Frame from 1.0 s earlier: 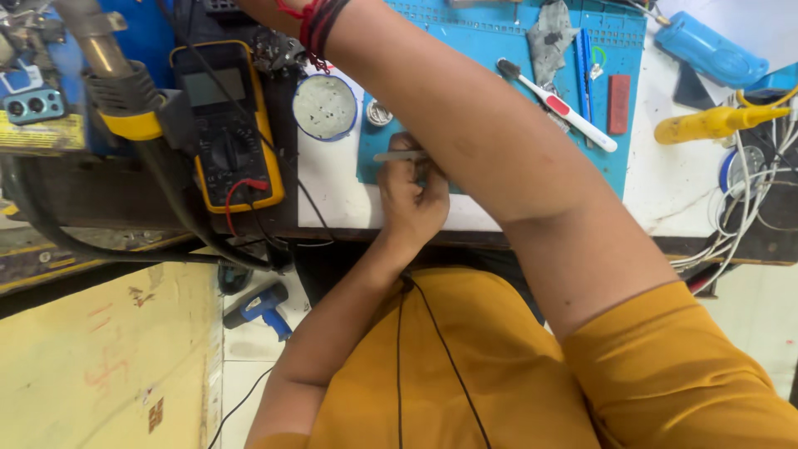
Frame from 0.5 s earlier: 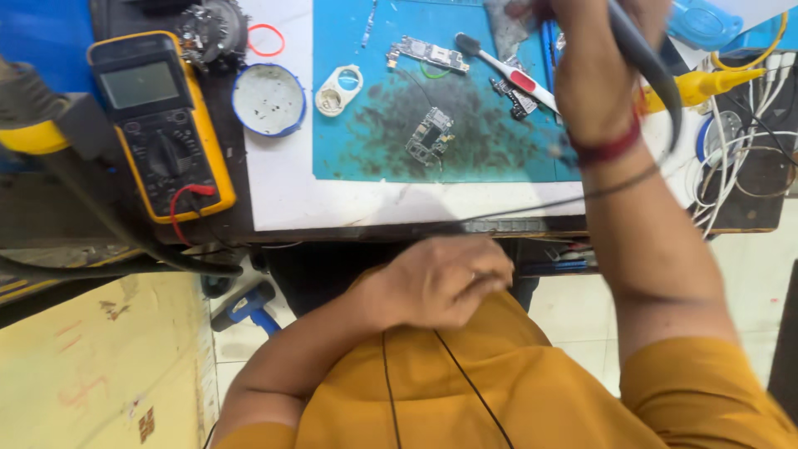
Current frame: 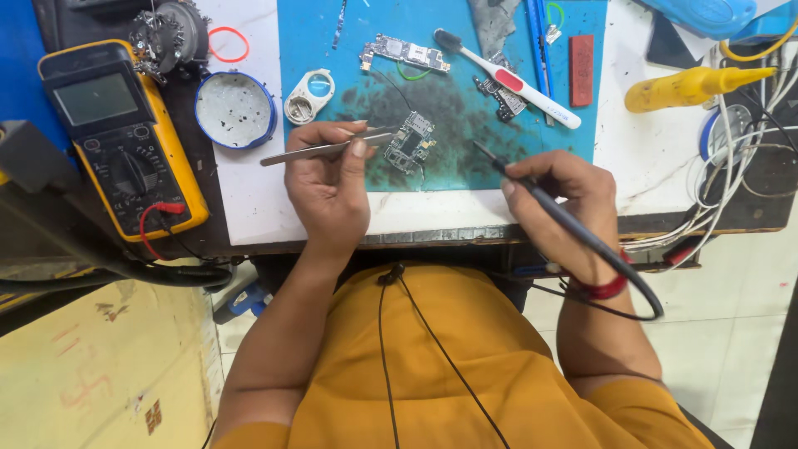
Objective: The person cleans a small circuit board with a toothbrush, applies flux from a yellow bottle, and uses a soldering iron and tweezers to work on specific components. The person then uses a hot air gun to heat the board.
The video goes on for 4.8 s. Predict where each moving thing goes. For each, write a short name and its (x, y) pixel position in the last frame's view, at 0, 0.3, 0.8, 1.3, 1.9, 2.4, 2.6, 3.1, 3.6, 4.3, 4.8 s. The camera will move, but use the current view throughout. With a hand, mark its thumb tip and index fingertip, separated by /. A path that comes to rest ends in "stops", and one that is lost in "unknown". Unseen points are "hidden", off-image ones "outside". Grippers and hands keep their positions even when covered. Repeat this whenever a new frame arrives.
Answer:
dark gray soldering iron: (555, 210) (565, 200) (534, 188) (501, 203) stops
metal tweezers: (329, 148) (345, 152) (350, 151) (360, 154) (363, 159) (370, 162) stops
left hand: (360, 142)/(343, 132) (375, 149)/(359, 140) (376, 151)/(363, 141) (385, 149)/(376, 143) (390, 151)/(382, 147) (390, 154)/(383, 150) (391, 155)/(386, 151) (392, 161)/(386, 158) stops
right hand: (514, 182)/(518, 171) (521, 169)/(520, 168) (502, 168)/(509, 154) (462, 176)/(470, 173) (461, 175)/(472, 171) (459, 174)/(470, 171) (459, 174)/(470, 171) (458, 174)/(468, 172) stops

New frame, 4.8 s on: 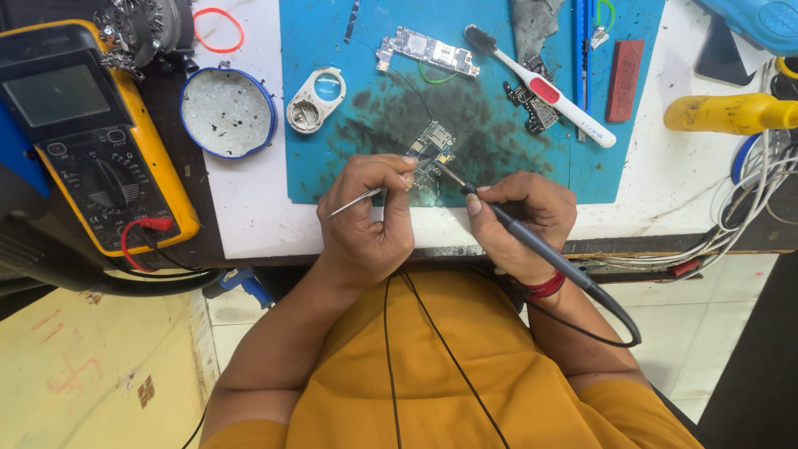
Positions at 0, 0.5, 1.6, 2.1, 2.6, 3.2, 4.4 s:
dark gray soldering iron: (524, 233) (481, 222) (556, 247) (488, 210) (491, 239) (501, 226) (491, 234)
metal tweezers: (382, 188) (368, 181) (355, 180) (358, 173) (348, 171) (329, 196) (354, 163)
small dark circuit board: (430, 153) (425, 163) (422, 164) (411, 160) (410, 157) stops
left hand: (406, 176)/(397, 180) (399, 175)/(387, 170) (390, 173)/(374, 164) (388, 171)/(372, 160) (379, 164)/(364, 157) (363, 182)/(349, 171) (384, 156)/(373, 153)
right hand: (477, 200)/(489, 198) (455, 185)/(457, 166) (506, 194)/(507, 172) (457, 185)/(469, 139) (453, 201)/(466, 197) (465, 190)/(471, 176) (449, 198)/(462, 191)

